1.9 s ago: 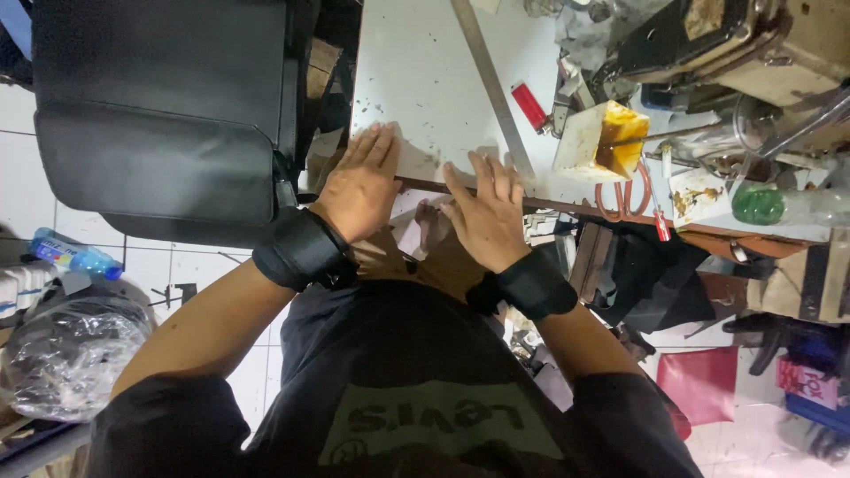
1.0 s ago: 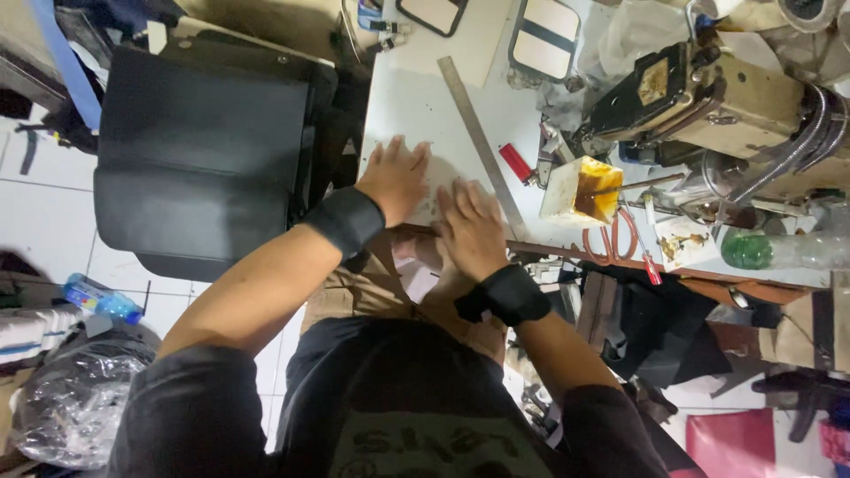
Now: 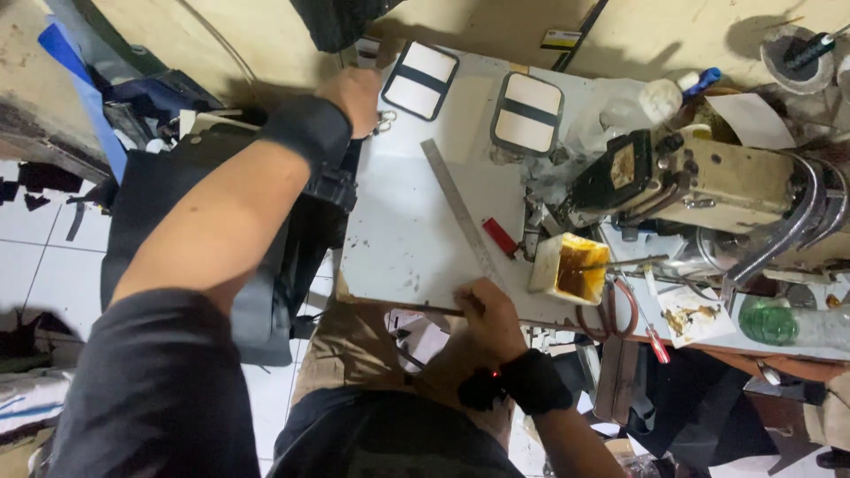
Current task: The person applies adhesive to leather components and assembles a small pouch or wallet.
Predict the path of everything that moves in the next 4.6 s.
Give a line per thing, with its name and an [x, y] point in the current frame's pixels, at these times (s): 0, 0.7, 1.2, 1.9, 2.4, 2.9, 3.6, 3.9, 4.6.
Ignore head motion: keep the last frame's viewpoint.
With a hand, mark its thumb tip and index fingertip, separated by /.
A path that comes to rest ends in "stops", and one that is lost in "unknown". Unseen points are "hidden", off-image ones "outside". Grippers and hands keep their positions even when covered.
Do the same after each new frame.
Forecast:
black leather panel with white striped backing: [420, 80] [418, 90] [418, 95] [440, 81] [407, 262] [378, 300] [362, 301] [368, 297] [360, 255]
left hand: [374, 112]/[365, 98] [404, 107]/[385, 92] [406, 102]/[385, 82] [423, 88]/[411, 59] [355, 254]/[356, 238] [356, 348]/[365, 317] [329, 317]/[325, 302] [328, 319]/[327, 295] [340, 303]/[327, 282]
right hand: [461, 300]/[463, 293] [457, 296]/[461, 292] [460, 299]/[462, 289] [464, 297]/[470, 282] [421, 277]/[434, 260] [381, 311]/[378, 281] [384, 313]/[377, 286] [390, 310]/[385, 291] [388, 302]/[382, 270]

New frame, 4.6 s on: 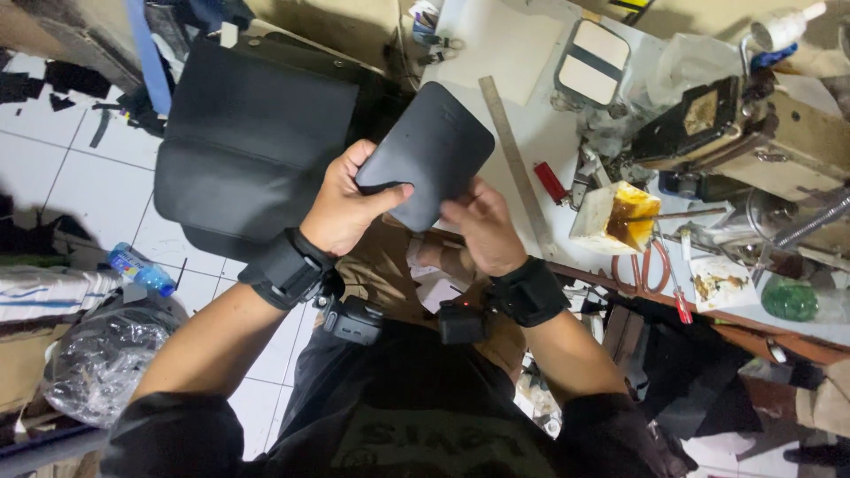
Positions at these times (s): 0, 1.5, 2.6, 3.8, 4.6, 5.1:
black leather panel with white striped backing: [425, 155] [353, 155] [365, 221] [373, 234] stops
metal clasp with black leather tab: [433, 58] [430, 65] [413, 154] [419, 173] stops
left hand: [408, 191]/[398, 167] [331, 150]/[329, 141] [361, 198]/[372, 183] [367, 213]/[380, 196] stops
right hand: [445, 206]/[441, 177] [445, 69]/[430, 57] [422, 159]/[415, 150] [417, 176]/[414, 168] stops

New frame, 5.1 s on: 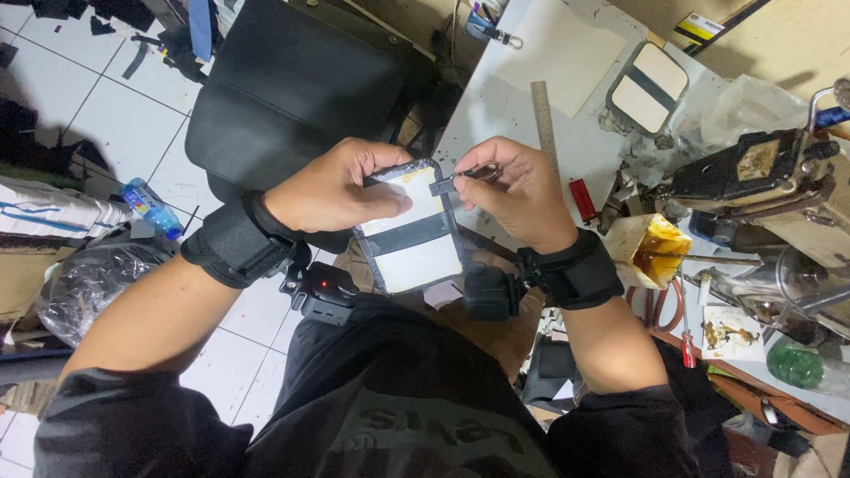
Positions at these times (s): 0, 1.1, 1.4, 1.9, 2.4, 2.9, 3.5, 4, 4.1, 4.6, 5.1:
black leather panel with white striped backing: [406, 231] [403, 233] [404, 233] [407, 233] [407, 235] [407, 237] [410, 241] [429, 204] [446, 193] [477, 211] [470, 226]
metal clasp with black leather tab: [467, 178] [466, 181] [467, 182] [467, 182] [469, 189] [468, 194] [466, 197] [467, 139] [454, 124] [444, 158] [435, 177]
left hand: [408, 207]/[425, 191] [406, 209]/[428, 192] [406, 210]/[425, 192] [407, 211]/[427, 193] [409, 213]/[426, 201] [412, 216]/[429, 203] [415, 217]/[432, 207] [427, 186]/[435, 170] [446, 191]/[452, 170] [425, 192]/[411, 156] [436, 169]/[463, 172]
right hand: [458, 181]/[460, 171] [457, 187]/[459, 176] [456, 189]/[457, 176] [458, 198]/[458, 172] [450, 201]/[454, 175] [452, 210]/[457, 170] [454, 209]/[455, 146] [439, 230]/[457, 183] [417, 250]/[449, 172] [494, 204]/[494, 182] [482, 214]/[483, 198]

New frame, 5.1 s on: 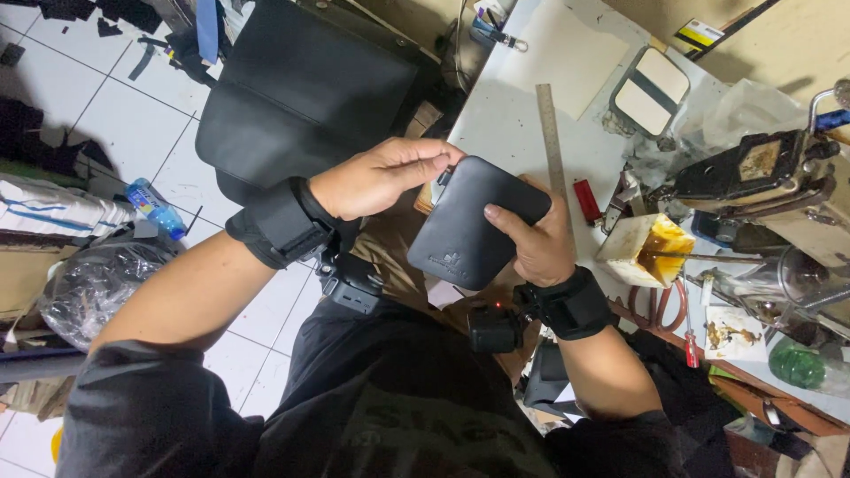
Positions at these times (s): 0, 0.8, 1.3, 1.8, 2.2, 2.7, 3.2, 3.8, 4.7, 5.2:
black leather panel with white striped backing: [477, 223] [488, 222] [490, 223] [492, 224] [497, 224] [509, 202] [522, 182] outside [572, 11] [572, 11]
metal clasp with black leather tab: [442, 174] [433, 184] [433, 188] [432, 183] [438, 185] [451, 154] [472, 127] outside outside outside
left hand: [444, 166]/[470, 169] [439, 188]/[452, 185] [439, 192]/[452, 189] [459, 196]/[452, 193] [460, 199]/[457, 191] [446, 151]/[436, 129] [479, 169]/[484, 150] outside outside [503, 53]/[505, 42]
right hand: [489, 211]/[491, 195] [493, 204]/[498, 198] [491, 208]/[499, 203] [491, 209]/[500, 206] [495, 210]/[506, 210] [501, 214]/[512, 211] [487, 225]/[496, 175] [501, 233]/[516, 203] [510, 229]/[522, 208] [511, 229]/[519, 219]

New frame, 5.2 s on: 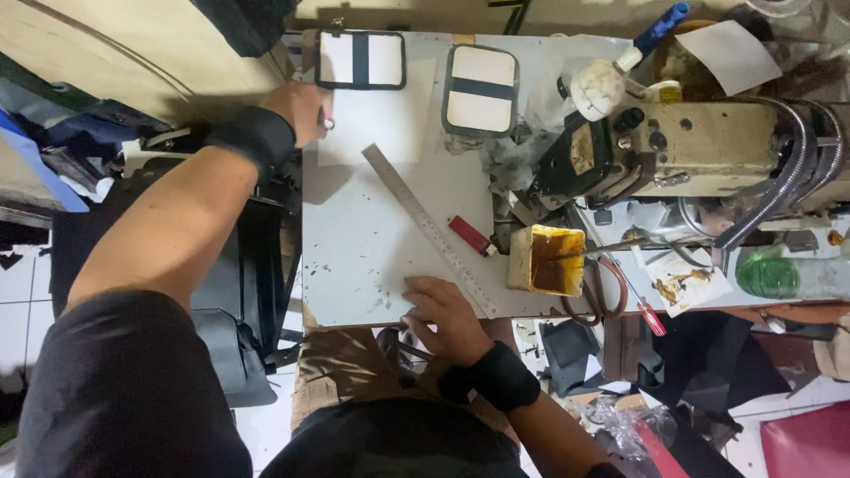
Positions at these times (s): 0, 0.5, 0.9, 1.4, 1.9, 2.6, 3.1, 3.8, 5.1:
metal clasp with black leather tab: [325, 123] [317, 124] [344, 131] stops
left hand: [324, 133]/[321, 120] [321, 136]/[316, 128] [341, 120]/[349, 116] [363, 217]/[348, 220] [324, 349]/[315, 348] [336, 355]/[330, 354] [342, 361]/[324, 369] [312, 365]/[321, 353] [308, 345]/[304, 340]
right hand: [407, 321]/[409, 309] [411, 322]/[407, 298] [411, 324]/[410, 303] [471, 340]/[472, 325] [591, 307]/[598, 286] [592, 300]/[610, 288] [587, 292]/[602, 289] [531, 346]/[536, 344] [463, 140]/[448, 103]

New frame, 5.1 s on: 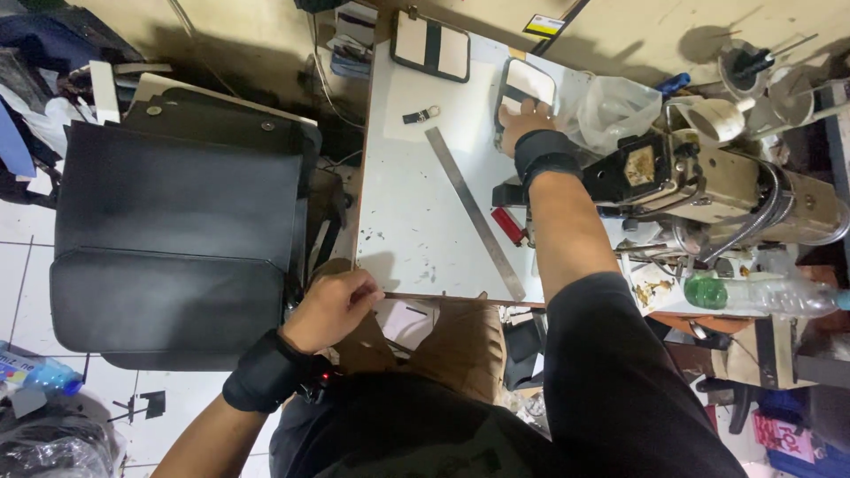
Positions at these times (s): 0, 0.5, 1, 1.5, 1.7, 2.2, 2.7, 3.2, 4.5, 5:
glue-stained white card: [651, 288] [651, 288] [651, 288] [651, 288] [651, 288] [651, 288] [651, 288] [651, 288] [713, 325] [647, 274]
left hand: [380, 296]/[372, 292] [379, 295]/[374, 292] [380, 291]/[373, 288] [355, 308]/[348, 312] [290, 302]/[288, 310] [316, 291]/[258, 250] [280, 300]/[231, 260] [282, 295]/[235, 254] [269, 293]/[224, 256] [285, 301]/[242, 258]
right hand: [510, 141]/[499, 107] [523, 105]/[516, 87] [497, 90]/[516, 107] [460, 225]/[476, 236] [484, 248]/[485, 262] [482, 274]/[493, 287] [516, 290]/[528, 272] [523, 299]/[548, 265] [720, 332]/[726, 332] [637, 303]/[646, 299]

